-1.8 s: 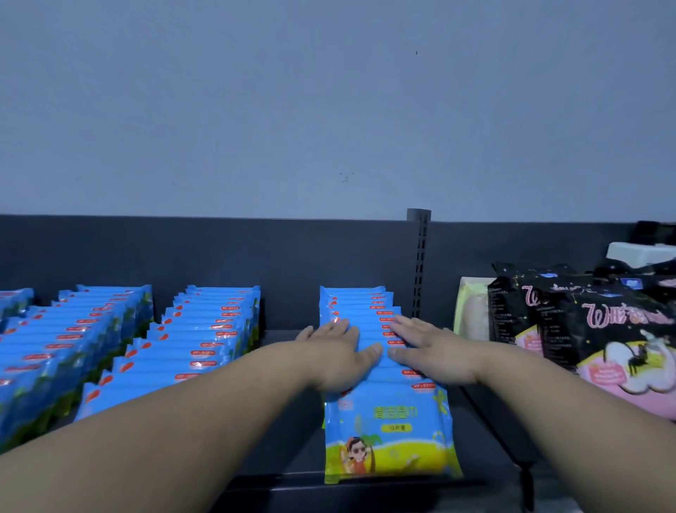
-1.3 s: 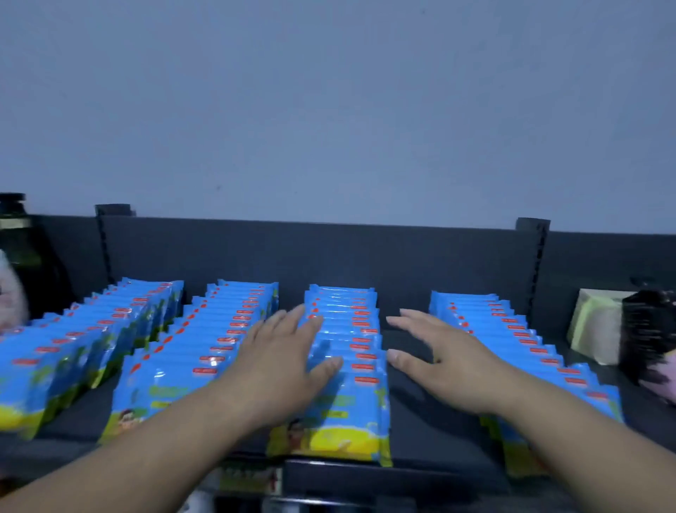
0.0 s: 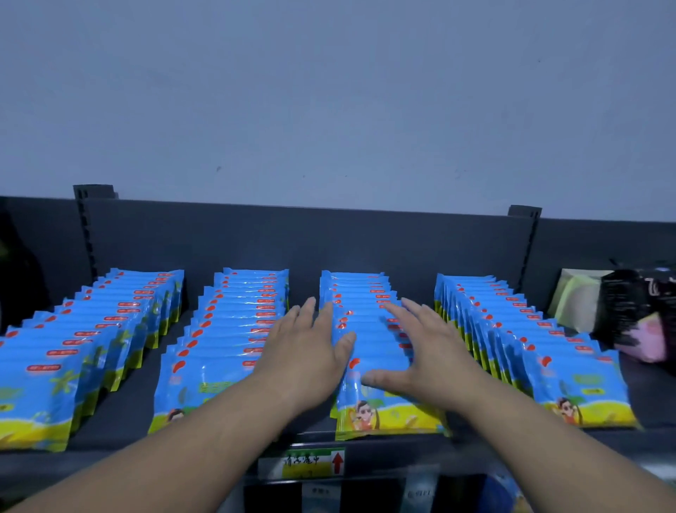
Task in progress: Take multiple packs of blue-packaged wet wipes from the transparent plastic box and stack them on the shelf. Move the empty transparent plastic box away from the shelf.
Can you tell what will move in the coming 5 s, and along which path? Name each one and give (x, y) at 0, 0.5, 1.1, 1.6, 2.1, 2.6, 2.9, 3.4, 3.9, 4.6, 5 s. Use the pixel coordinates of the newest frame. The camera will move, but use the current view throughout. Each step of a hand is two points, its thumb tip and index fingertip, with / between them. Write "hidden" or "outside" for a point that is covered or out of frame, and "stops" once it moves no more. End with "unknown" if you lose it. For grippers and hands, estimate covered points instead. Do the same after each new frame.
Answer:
left hand: (350, 328)/(328, 292) (378, 343)/(368, 312) (393, 331)/(378, 291) outside/(649, 342) unknown
right hand: (361, 384)/(383, 298) (380, 383)/(391, 315) (411, 341)/(442, 294) outside unknown

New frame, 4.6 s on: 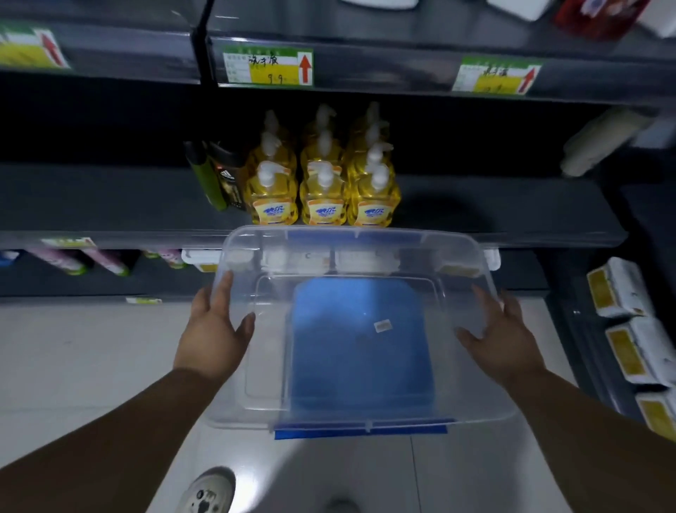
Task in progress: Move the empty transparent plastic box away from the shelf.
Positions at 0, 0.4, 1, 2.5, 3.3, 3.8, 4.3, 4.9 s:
transparent plastic box with blue latches: (357, 333) (441, 340) hidden hidden hidden hidden hidden hidden
left hand: (251, 312)/(223, 267) (261, 272)/(241, 201) unknown
right hand: (459, 329)/(478, 284) (602, 323)/(631, 266) unknown

